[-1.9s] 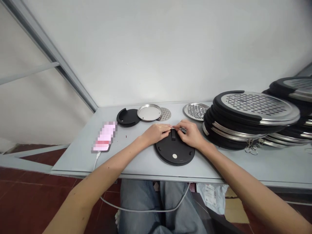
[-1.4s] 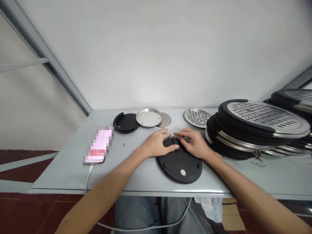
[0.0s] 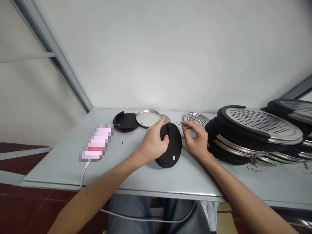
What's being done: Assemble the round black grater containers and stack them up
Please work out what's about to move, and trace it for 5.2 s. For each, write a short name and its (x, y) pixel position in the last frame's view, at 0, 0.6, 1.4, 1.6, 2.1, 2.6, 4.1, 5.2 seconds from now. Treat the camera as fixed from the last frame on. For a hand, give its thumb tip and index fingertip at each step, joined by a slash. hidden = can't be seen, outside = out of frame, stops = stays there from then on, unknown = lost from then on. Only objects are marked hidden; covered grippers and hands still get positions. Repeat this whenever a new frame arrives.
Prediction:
round black grater container with white sticker: (168, 146) (173, 155) (172, 155) (172, 155) (171, 155) (172, 155) (174, 156) (174, 157)
small metal wire hook: (180, 124) (174, 131) (167, 135) stops
left hand: (167, 135)/(169, 118) (173, 146)/(172, 133) (165, 134)/(167, 136) (165, 135)/(168, 135) (164, 134)/(167, 136) (164, 135)/(167, 137) (174, 148)/(168, 133) (174, 148)/(170, 136)
right hand: (185, 127)/(181, 124) (180, 134)/(175, 131) (174, 137)/(167, 136) (174, 136)/(166, 134) (173, 136)/(166, 136) (172, 136)/(165, 139) (174, 136)/(166, 136) (171, 138)/(165, 139)

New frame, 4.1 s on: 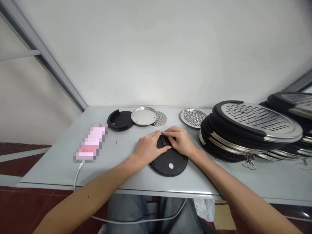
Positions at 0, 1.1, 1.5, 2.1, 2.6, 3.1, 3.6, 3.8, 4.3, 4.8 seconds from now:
small metal wire hook: (162, 133) (161, 133) (163, 133) (166, 132) (166, 133) (168, 133) (169, 133) (169, 133) (168, 132) (171, 125)
left hand: (168, 147)/(163, 132) (167, 147)/(165, 135) (168, 146)/(164, 132) (170, 148)/(168, 132) (170, 147)/(169, 133) (171, 147)/(170, 136) (171, 148)/(171, 135) (172, 148)/(170, 132) (171, 147)/(168, 131) (169, 151)/(164, 135)
right hand: (168, 134)/(159, 135) (165, 137)/(159, 138) (169, 135)/(162, 136) (172, 134)/(166, 137) (172, 135)/(165, 136) (174, 136)/(168, 138) (175, 136)/(169, 138) (175, 136)/(171, 138) (174, 133)/(169, 136) (177, 127)/(172, 126)

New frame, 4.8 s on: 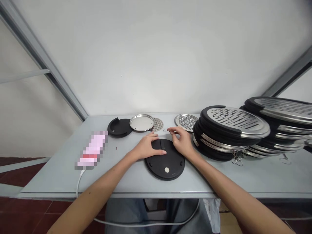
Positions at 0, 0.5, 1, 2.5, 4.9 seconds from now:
round black grater container with white sticker: (165, 159) (159, 148) (155, 135) (164, 151) hidden
small metal wire hook: (166, 130) (176, 123) (175, 126) (173, 129) hidden
left hand: (166, 154)/(161, 140) (163, 145)/(157, 128) (159, 137)/(164, 125) (168, 138)/(167, 127) (181, 159)/(183, 150)
right hand: (172, 131)/(168, 130) (180, 127)/(178, 123) (180, 130)/(178, 126) (179, 133)/(177, 128) unknown

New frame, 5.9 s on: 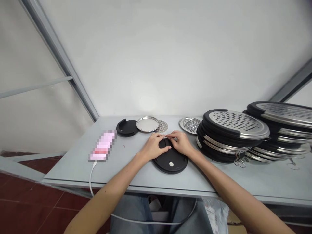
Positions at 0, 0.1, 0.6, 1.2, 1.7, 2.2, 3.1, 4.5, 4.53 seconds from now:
small metal wire hook: (166, 136) (166, 137) (166, 136) (166, 137) (167, 138) (168, 138) (170, 140) stops
right hand: (171, 137)/(165, 137) (171, 137)/(164, 137) (171, 137)/(165, 137) (172, 138)/(164, 138) (172, 138)/(167, 141) (172, 139)/(168, 142) (175, 142)/(171, 144) (176, 140)/(172, 140) (176, 140)/(172, 139)

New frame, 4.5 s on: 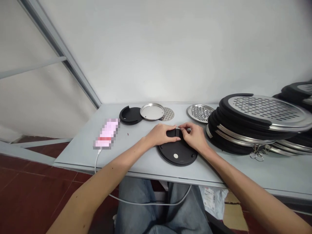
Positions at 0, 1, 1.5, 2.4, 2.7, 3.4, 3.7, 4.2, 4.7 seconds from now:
round black grater container with white sticker: (177, 147) (179, 149) (176, 140) stops
small metal wire hook: (178, 127) (176, 128) (176, 118) (177, 116) (178, 117) (177, 118) stops
left hand: (180, 139)/(179, 128) (178, 137)/(177, 126) (171, 130)/(165, 119) (169, 128)/(170, 118) (169, 127)/(170, 118) (167, 131)/(169, 121) (166, 130)/(169, 121) (166, 130)/(167, 118) (164, 129)/(162, 116)
right hand: (183, 129)/(178, 128) (182, 130)/(176, 128) (180, 120)/(177, 118) (180, 119)/(177, 116) (181, 119)/(178, 117) (180, 120)/(177, 119) stops

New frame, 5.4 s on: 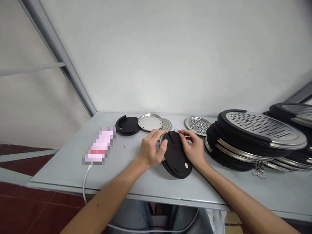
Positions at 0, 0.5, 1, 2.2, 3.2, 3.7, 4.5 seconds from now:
round black grater container with white sticker: (176, 155) (178, 154) (178, 157) (179, 157) (183, 158) (183, 160) (184, 162)
small metal wire hook: (177, 131) (179, 131) (172, 135) hidden hidden hidden (182, 140)
left hand: (165, 141)/(169, 133) (163, 139)/(169, 133) (166, 142)/(170, 129) (178, 147)/(175, 136) (180, 147)/(181, 138) (180, 148)/(182, 140) (181, 148)/(183, 141)
right hand: (181, 134)/(178, 132) (182, 134)/(180, 132) (177, 136)/(172, 135) (177, 138)/(171, 139) (184, 141)/(179, 141) (187, 142)/(181, 143) (188, 142)/(183, 144)

